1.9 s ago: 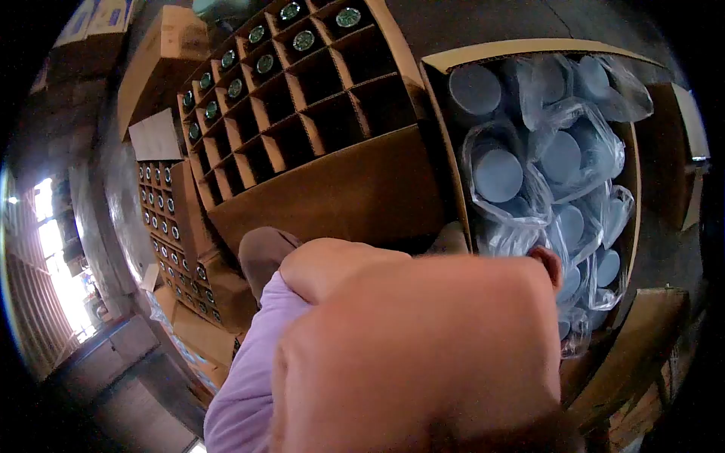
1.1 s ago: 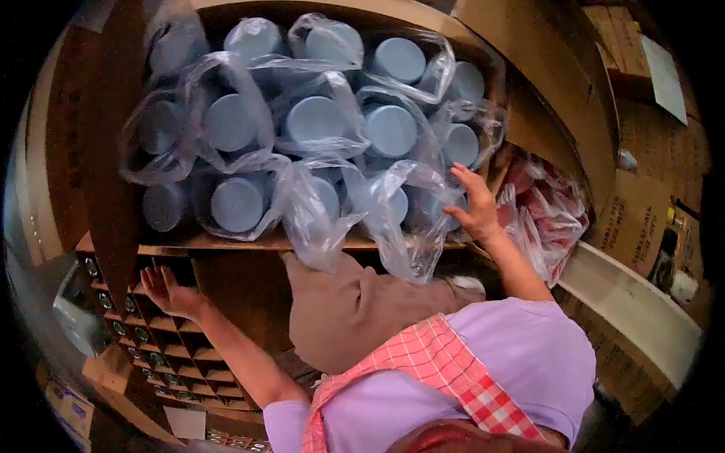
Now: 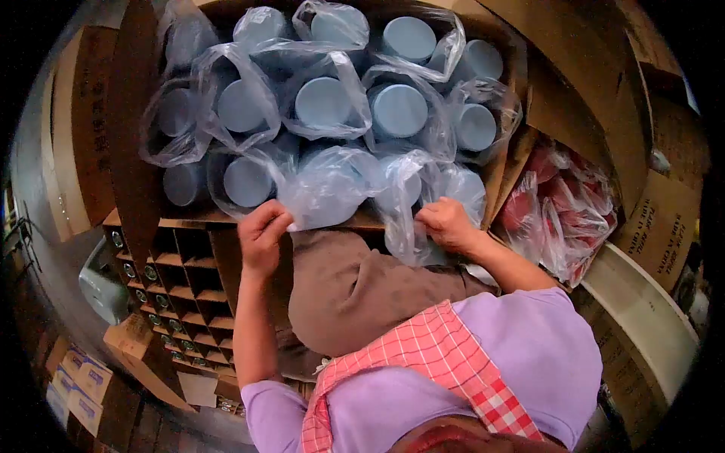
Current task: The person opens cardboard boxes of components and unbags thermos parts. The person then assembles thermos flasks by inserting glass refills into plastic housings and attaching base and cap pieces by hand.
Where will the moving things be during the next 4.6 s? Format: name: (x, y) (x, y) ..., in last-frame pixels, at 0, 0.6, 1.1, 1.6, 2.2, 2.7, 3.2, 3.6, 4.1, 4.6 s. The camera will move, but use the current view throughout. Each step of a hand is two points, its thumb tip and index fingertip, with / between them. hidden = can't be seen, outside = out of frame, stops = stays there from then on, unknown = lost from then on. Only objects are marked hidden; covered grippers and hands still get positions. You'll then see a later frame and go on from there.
cardboard box of bagged blue thermos housings: (323, 113) (323, 113) (323, 113) (323, 113) (323, 113) (323, 113) (326, 106) (337, 104) (281, 56) (247, 42)
left hand: (289, 215)/(287, 220) (311, 196)/(304, 172) (343, 171)/(330, 167) (341, 214)/(329, 208) (345, 212)/(334, 211) (153, 262)/(139, 257) (241, 211)/(214, 184) (235, 191)/(209, 176) (174, 118)/(151, 119) (186, 117)/(163, 106)
right hand: (425, 229)/(418, 218) (464, 160)/(471, 153) (435, 201)/(440, 199) (470, 84)/(481, 86) (499, 76)/(505, 61) (417, 61)/(421, 34) (417, 43)/(416, 30) (497, 163)/(503, 142) (415, 110)/(410, 77) (402, 66)/(389, 71)

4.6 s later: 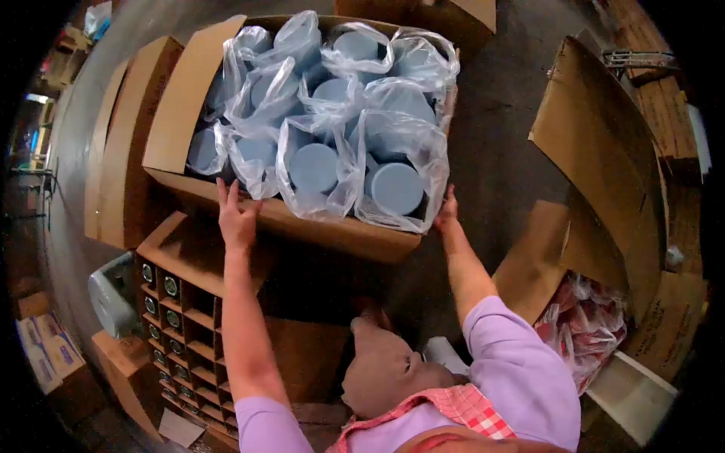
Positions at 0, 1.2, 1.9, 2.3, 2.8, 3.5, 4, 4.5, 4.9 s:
cardboard box of bagged blue thermos housings: (312, 130) (303, 138) (322, 131) (300, 118) (302, 104) (304, 100) (306, 102) (305, 105) (295, 117)
left hand: (258, 200)/(236, 180) (246, 232)/(255, 227) (284, 278)/(271, 265) (288, 320)/(285, 306) (282, 300)/(270, 285) (193, 160)/(157, 151) (196, 164)/(160, 147) (197, 161)/(161, 148) (174, 149)/(145, 149)
right hand: (446, 185)/(434, 187) (398, 203)/(389, 186) (468, 192)/(461, 187) (473, 137)/(454, 116) (392, 138)/(403, 111) (409, 123)/(430, 96) (408, 120)/(428, 91) (470, 90)/(475, 108) (446, 178)/(438, 198)

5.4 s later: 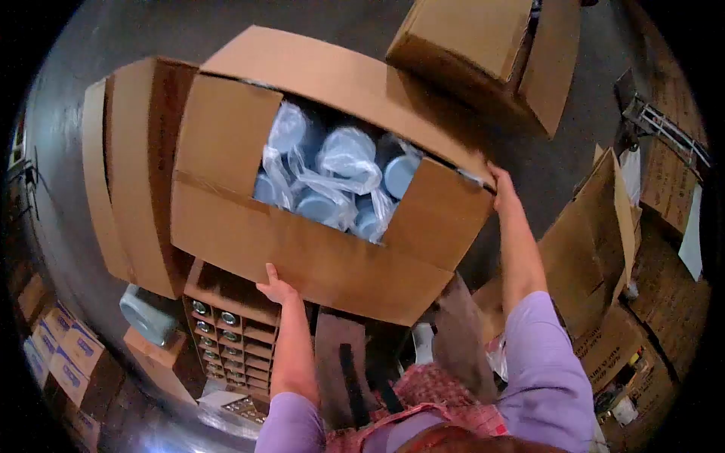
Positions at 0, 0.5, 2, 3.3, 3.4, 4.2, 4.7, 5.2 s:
cardboard box of bagged blue thermos housings: (331, 187) (326, 201) (299, 102) (279, 66) (269, 59) (235, 49) (265, 54) (198, 67)
cardboard box of bagged white thermos housings: (134, 176) (134, 176) (134, 176) (134, 176) (134, 176) (134, 176) (164, 172) (153, 175)
left hand: (268, 265)/(263, 270) (268, 267)/(262, 271) (303, 204)/(243, 194) (232, 105)/(182, 106) (223, 96)/(174, 94) (125, 223)/(118, 221) (109, 217)/(112, 226) (107, 243)/(105, 243)
right hand: (489, 163)/(481, 168) (476, 255)/(467, 249) (390, 112)/(402, 79) (377, 15)/outside (352, 25)/(355, 1) (287, 60)/(287, 26) (307, 47)/(313, 23) (112, 209)/(105, 207)

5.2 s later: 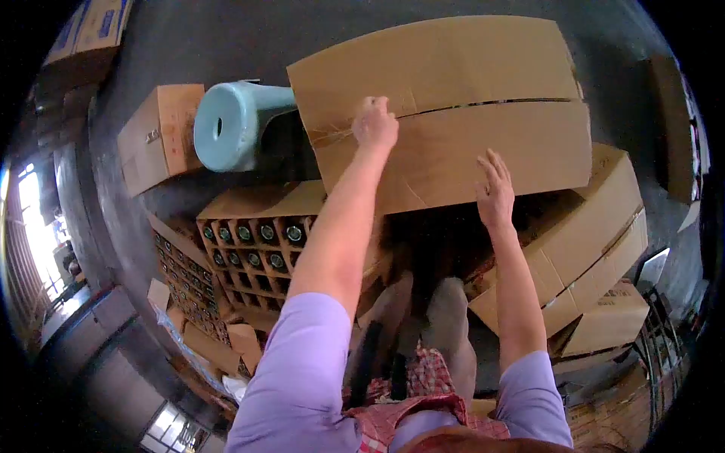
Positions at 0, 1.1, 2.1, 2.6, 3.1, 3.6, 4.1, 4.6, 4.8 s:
cardboard box of bagged white thermos housings: (442, 113) (440, 119) (426, 122) (424, 122) (424, 122) (421, 121) (425, 116) (415, 119) (422, 114)
strip of brown packing tape: (338, 134) (343, 143) (332, 149) (333, 141) (258, 190) (283, 190) (292, 152) (314, 201) (296, 204)
left hand: (393, 115)/(386, 103) (341, 141)/(341, 144) (312, 139)/(308, 140) (369, 135)/(357, 126) (248, 191)/(250, 192) (277, 174)/(269, 180) (293, 171)/(290, 164) (311, 212)/(303, 214) (286, 195)/(279, 196)
right hand: (485, 182)/(483, 161) (466, 165)/(469, 138) (468, 167)/(471, 140) (468, 166)/(472, 139) (469, 167)/(472, 140) (476, 165)/(477, 142) (500, 126)/(493, 113) (456, 113)/(460, 111) (474, 166)/(485, 167)

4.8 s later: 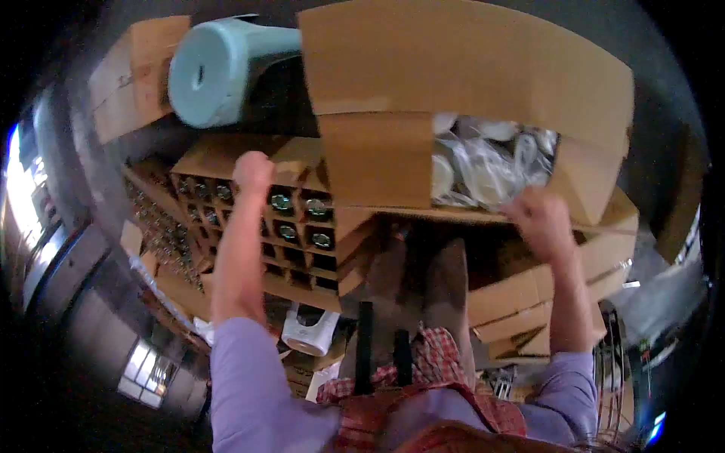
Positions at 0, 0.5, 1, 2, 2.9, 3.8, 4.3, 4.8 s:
cardboard box of bagged white thermos housings: (464, 119) (487, 168) (495, 148) (487, 182) (443, 196) (442, 184) (451, 195) (471, 163)
strip of brown packing tape: (283, 170) (310, 144) (415, 223) (529, 311) hidden hidden hidden hidden
left hand: (273, 168)/(265, 167) (314, 152)/(309, 160) (395, 239)/(403, 222) (392, 271)/(408, 252) (390, 229)/(406, 206) (391, 209)/(407, 184) (384, 268)/(402, 242) (394, 262)/(409, 242)
right hand: (507, 206)/(517, 209) (487, 295)/(491, 290) (443, 203)/(429, 186) (574, 332)/(567, 309) (349, 225)/(352, 212) (355, 213)/(358, 207) (357, 269)/(360, 261) (491, 274)/(486, 268)

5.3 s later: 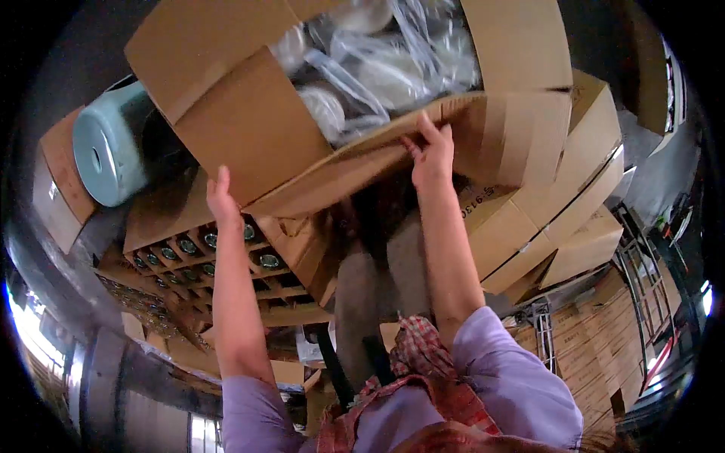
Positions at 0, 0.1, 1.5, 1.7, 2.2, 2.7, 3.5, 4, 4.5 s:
cardboard box of bagged white thermos housings: (362, 85) (354, 66) (364, 52) (322, 26) (343, 47) (374, 100) (388, 109) (399, 177) (392, 218)
left hand: (219, 169)/(211, 173) (239, 142)/(236, 152) (328, 66)/(316, 59) (117, 118)/(119, 71) (237, 94)/(239, 98) (301, 189)/(301, 181) (323, 197)/(322, 190) (368, 265)/(366, 257) (330, 288)/(324, 280)
right hand: (422, 114)/(432, 111) (418, 70)/(438, 63) (493, 63)/(498, 53) (489, 61)/(496, 50) (493, 57)/(497, 49) (504, 80)/(506, 68) (512, 67)/(508, 61) (506, 142)/(506, 131) (476, 232)/(480, 221)

